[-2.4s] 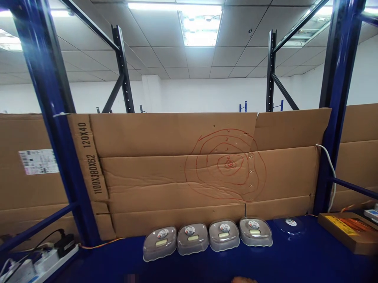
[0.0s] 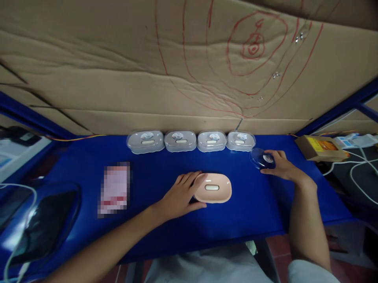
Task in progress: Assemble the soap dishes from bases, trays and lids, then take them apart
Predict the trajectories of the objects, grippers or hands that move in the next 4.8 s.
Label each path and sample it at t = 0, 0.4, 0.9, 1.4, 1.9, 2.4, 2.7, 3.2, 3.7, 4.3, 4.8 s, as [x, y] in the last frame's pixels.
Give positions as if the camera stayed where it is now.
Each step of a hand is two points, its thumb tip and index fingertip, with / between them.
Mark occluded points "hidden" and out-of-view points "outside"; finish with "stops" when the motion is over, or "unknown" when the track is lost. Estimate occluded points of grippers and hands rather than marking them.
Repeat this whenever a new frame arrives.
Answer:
pink soap dish: [212, 188] [213, 188] [210, 188] [211, 187] [211, 187] [211, 186] [212, 187] [229, 186] [269, 155] [267, 141] [268, 142]
clear lid with sticker: [263, 159] [232, 172] [211, 185] [211, 186] [211, 185] [212, 183] [213, 185] [230, 183] [272, 153] [268, 139] [268, 139]
clear lid with sticker: [145, 139] [145, 139] [145, 139] [145, 139] [145, 139] [145, 139] [145, 139] [145, 139] [148, 140] [149, 145] [153, 146]
gray slotted soap tray: [146, 143] [146, 143] [146, 143] [146, 143] [146, 143] [146, 143] [146, 143] [146, 143] [148, 144] [150, 149] [154, 149]
left hand: [205, 205]/[208, 177] [204, 206]/[202, 169] [205, 207]/[203, 168] [206, 206]/[204, 170] [207, 206]/[204, 170] [207, 204]/[204, 169] [207, 205]/[207, 174] [204, 201]/[208, 179] [155, 155]/[150, 140] [151, 158]/[142, 144] [149, 157]/[147, 143]
right hand: [260, 169]/[264, 153] [238, 189]/[235, 165] [218, 203]/[212, 177] [216, 205]/[210, 177] [217, 206]/[211, 177] [218, 203]/[211, 176] [219, 204]/[211, 176] [238, 200]/[228, 173] [273, 157]/[270, 147] [270, 146]/[270, 137] [259, 149]/[260, 137]

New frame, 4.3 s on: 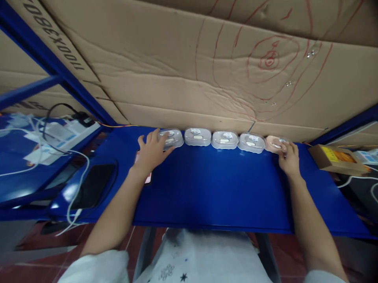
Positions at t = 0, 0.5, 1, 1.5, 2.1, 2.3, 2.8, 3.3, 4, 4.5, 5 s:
pink soap dish: [278, 145] [279, 145] [292, 146] stops
clear lid with sticker: [279, 143] [280, 143] [293, 143] stops
clear lid with sticker: [170, 137] [172, 138] [184, 137] [183, 147] [211, 175] [216, 173] [222, 155] [225, 150] stops
gray slotted soap tray: [170, 141] [172, 142] [183, 141] [181, 151] [211, 184] [213, 189] [213, 187] [213, 184] [215, 183] [216, 183] [221, 173]
gray lidded soap dish: [252, 143] [252, 143] [261, 145] [268, 145] stops
left hand: [173, 146]/[167, 133] [171, 146]/[170, 134] [182, 147]/[183, 135] [178, 159]/[181, 145] [203, 200]/[215, 171] [202, 207]/[215, 167] [204, 205]/[215, 170] [207, 202]/[214, 169] [207, 203]/[214, 170] [206, 206]/[214, 175] [200, 201]/[211, 167]
right hand: [281, 150]/[281, 142] [269, 151]/[272, 140] [262, 151]/[263, 143] [260, 152]/[257, 150] [213, 201]/[208, 178] [219, 200]/[215, 176] [225, 171]/[222, 159] [215, 206]/[209, 185] [216, 201]/[211, 184] [216, 200]/[216, 186] [222, 188]/[221, 177]

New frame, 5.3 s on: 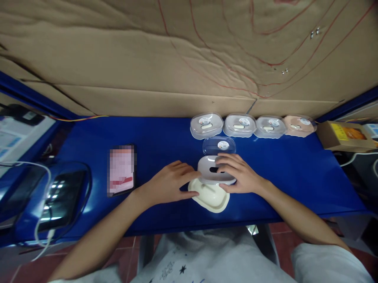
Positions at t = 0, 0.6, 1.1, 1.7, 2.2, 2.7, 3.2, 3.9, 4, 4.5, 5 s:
clear lid with sticker: [219, 146] [219, 146] [221, 144] [220, 145] [218, 145] [209, 149] [204, 149] [167, 124] stops
gray slotted soap tray: [216, 170] [215, 169] [213, 169] [208, 168] [207, 168] [202, 174] [192, 171] [157, 144] [159, 145] stops
cream soap dish base: [209, 194] [211, 204] [211, 204] [206, 201] [206, 202] [212, 211] [198, 205] [171, 169] stops
clear lid with sticker: [207, 124] [207, 124] [207, 124] [207, 124] [207, 124] [207, 124] [207, 124] [207, 124] [207, 124] [219, 153] [225, 164]
gray slotted soap tray: [207, 127] [207, 127] [207, 127] [207, 127] [207, 127] [207, 127] [207, 127] [207, 127] [207, 127] [219, 157] [224, 172]
left hand: [198, 192]/[202, 176] [201, 209]/[213, 182] [205, 203]/[212, 181] [200, 192]/[207, 168] [202, 196]/[212, 175] [227, 204]/[227, 175] [229, 176]/[219, 158] [189, 138]/[181, 124] [194, 135]/[185, 120] [214, 163]/[214, 148] [218, 184]/[220, 152]
right hand: [220, 184]/[217, 174] [217, 188]/[212, 169] [223, 164]/[218, 153] [215, 185]/[211, 164] [220, 170]/[216, 155] [223, 174]/[213, 158] [236, 154]/[227, 148] [225, 160]/[219, 151] [225, 161]/[219, 151] [219, 172]/[219, 150] [226, 167]/[224, 148]

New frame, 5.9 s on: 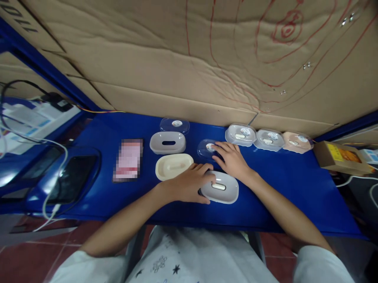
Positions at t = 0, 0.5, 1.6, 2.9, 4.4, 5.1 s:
clear lid with sticker: [211, 149] [203, 131] stops
gray slotted soap tray: [219, 187] [213, 185] [213, 177] [223, 157] [208, 148] [208, 148]
cream soap dish base: hidden hidden hidden [215, 180] [208, 173] [209, 174]
clear lid with sticker: [241, 134] [241, 134] [241, 134] [241, 134] [240, 135] [241, 144]
gray soap tray with base: [240, 137] [240, 137] [240, 137] [240, 137] [240, 138] [240, 148]
left hand: [207, 203]/[213, 185] [203, 201]/[208, 181] [203, 190]/[209, 168] [205, 194]/[202, 188] [206, 185]/[210, 174] [207, 186]/[212, 177]
right hand: [213, 156]/[210, 146] [207, 139]/[203, 125] [213, 193]/[207, 168] [224, 169]/[222, 159] [243, 149]/[246, 138] [239, 152]/[247, 137]

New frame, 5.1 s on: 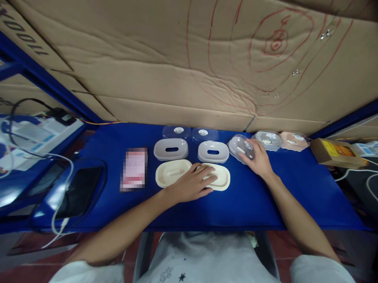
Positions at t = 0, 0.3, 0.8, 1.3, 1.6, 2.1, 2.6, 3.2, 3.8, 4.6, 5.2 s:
clear lid with sticker: [242, 146] [241, 147] [259, 159] [251, 147] [243, 140] [235, 136] stops
gray soap tray with base: [241, 149] [239, 150] [239, 154] [239, 154] [239, 154] [239, 154] [245, 159] [241, 160] [240, 157] stops
right hand: [241, 154]/[247, 139] [238, 155]/[244, 140] [249, 168]/[249, 148] [244, 154]/[243, 142] [247, 150]/[246, 144] [242, 156]/[239, 146] [249, 158]/[240, 156] [236, 171]/[236, 157] [237, 165]/[238, 162] [237, 165]/[238, 153] [235, 169]/[236, 154]

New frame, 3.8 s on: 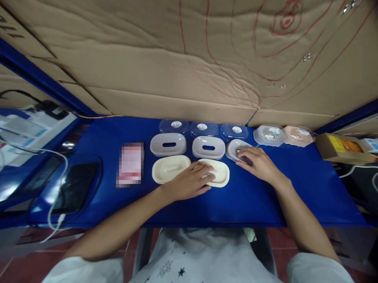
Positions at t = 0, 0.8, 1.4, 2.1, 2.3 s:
gray soap tray with base: [241, 153] [241, 151] [239, 152] [222, 178] [220, 173]
left hand: [210, 187]/[214, 180] [210, 186]/[214, 180] [213, 188]/[220, 170] [217, 204]/[215, 157] [217, 199]/[213, 155]
right hand: [238, 161]/[238, 158] [237, 161]/[239, 148] [235, 166]/[237, 150] [223, 199]/[219, 178] [224, 194]/[220, 186]

